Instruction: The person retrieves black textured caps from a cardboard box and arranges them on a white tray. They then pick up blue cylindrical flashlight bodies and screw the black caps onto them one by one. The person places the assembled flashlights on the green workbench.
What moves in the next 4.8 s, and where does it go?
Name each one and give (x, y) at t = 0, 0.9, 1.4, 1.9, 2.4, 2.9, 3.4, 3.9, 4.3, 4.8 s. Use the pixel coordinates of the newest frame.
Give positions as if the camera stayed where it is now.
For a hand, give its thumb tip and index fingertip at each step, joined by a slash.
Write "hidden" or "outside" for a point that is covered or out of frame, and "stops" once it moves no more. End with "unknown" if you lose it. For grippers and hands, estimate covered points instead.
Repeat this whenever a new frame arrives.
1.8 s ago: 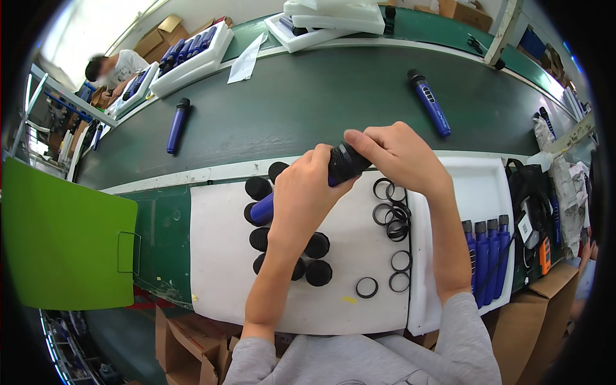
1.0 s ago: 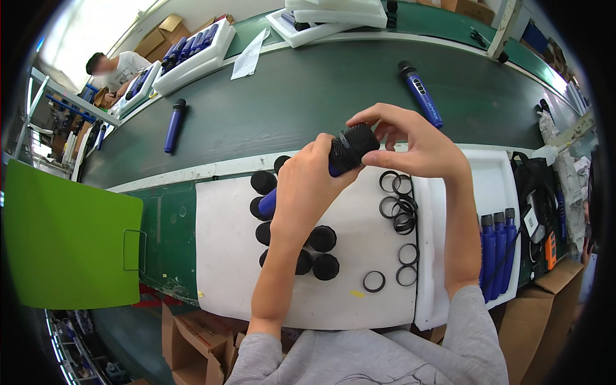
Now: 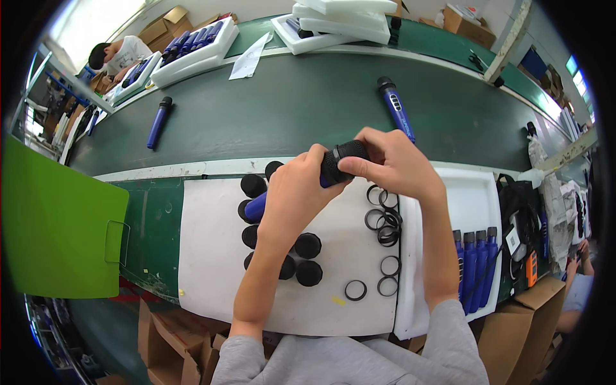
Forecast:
blue cylindrical body: (287, 190) (287, 189) (285, 192) (284, 190) (288, 189) (290, 189) (291, 189) (295, 190) (291, 191) (300, 190)
right hand: (342, 170)/(356, 153) (348, 165)/(364, 154) (348, 163)/(363, 160) (350, 168)/(362, 151) (349, 171)/(357, 151) (347, 168)/(357, 158) (349, 160)/(360, 150) (355, 157)/(357, 151) (345, 152)/(351, 150) (347, 144)/(369, 164)

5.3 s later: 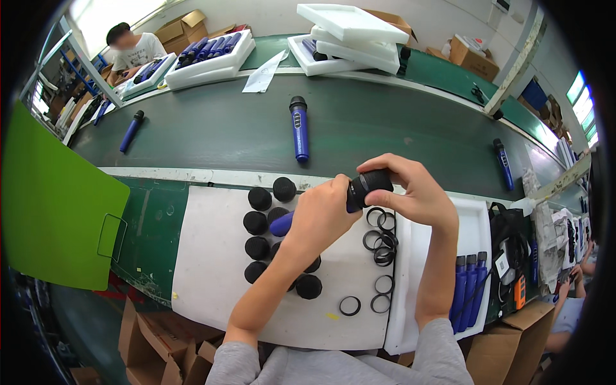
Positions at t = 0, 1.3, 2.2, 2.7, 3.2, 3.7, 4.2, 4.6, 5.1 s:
blue cylindrical body: (312, 210) (306, 212) (299, 209) (309, 209) (360, 232) (360, 232) (352, 211) stops
black textured cap: (374, 186) (364, 193) (359, 184) (364, 182) (408, 180) (414, 185) (390, 177) stops
left hand: (355, 209)/(344, 191) (344, 206)/(337, 194) (338, 203)/(329, 189) (355, 203)/(342, 178) (388, 243)/(381, 233) (388, 247)/(382, 234) (374, 211)/(359, 200) (372, 216)/(358, 207) (374, 219)/(361, 217)
right hand: (367, 202)/(366, 173) (360, 177)/(360, 181) (361, 179)/(357, 174) (361, 169)/(356, 161) (415, 164)/(395, 129) (417, 172)/(391, 128) (389, 146)/(377, 128) (388, 149)/(378, 132) (389, 151)/(377, 136)

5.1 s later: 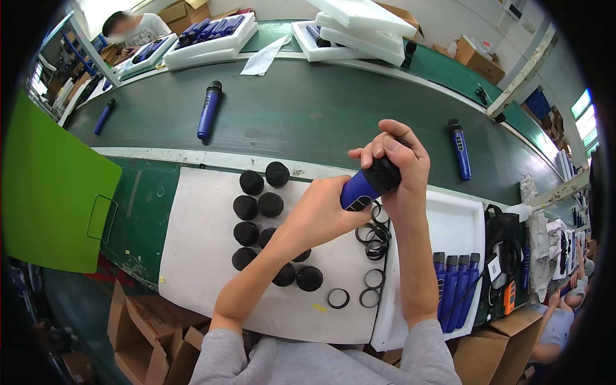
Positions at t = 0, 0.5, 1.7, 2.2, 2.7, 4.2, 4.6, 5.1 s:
blue cylindrical body: (342, 203) (342, 201) (325, 190) (347, 220) (344, 234) (342, 218) (342, 230) (348, 214)
black textured cap: (386, 171) (381, 169) (371, 145) (398, 180) (394, 193) (378, 186) (398, 192) (389, 179)
left hand: (367, 211)/(354, 207) (356, 205)/(346, 193) (348, 194)/(332, 190) (373, 230)/(360, 229) (382, 244)/(369, 237) (375, 220)/(367, 209) (382, 235)/(372, 224) (372, 220)/(360, 205)
right hand: (388, 140)/(376, 124) (389, 141)/(380, 133) (377, 140)/(375, 126) (406, 149)/(378, 112) (398, 169)/(377, 121) (377, 154)/(364, 130) (405, 161)/(388, 124) (397, 142)/(384, 122)

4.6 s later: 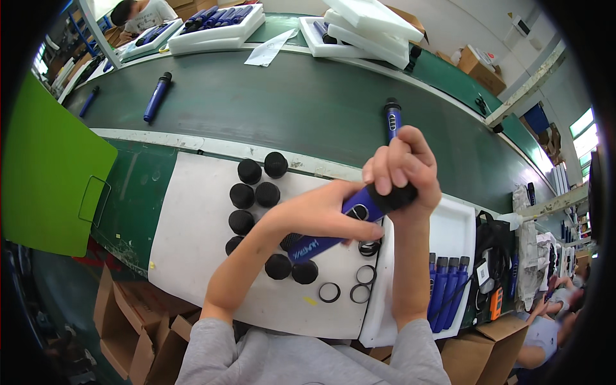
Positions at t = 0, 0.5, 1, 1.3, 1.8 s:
blue cylindrical body: (339, 223) (345, 208) (343, 205) (355, 243) (353, 221)
black textured cap: (398, 188) (388, 176) (380, 171) (409, 193) (397, 181)
left hand: (378, 230)/(369, 219) (368, 215)/(356, 200) (369, 215)/(360, 203) (394, 242)/(387, 237) (387, 221)/(377, 200)
right hand: (406, 158)/(393, 122) (398, 140)/(387, 120) (390, 138)/(382, 123) (417, 161)/(408, 132) (403, 142)/(391, 121)

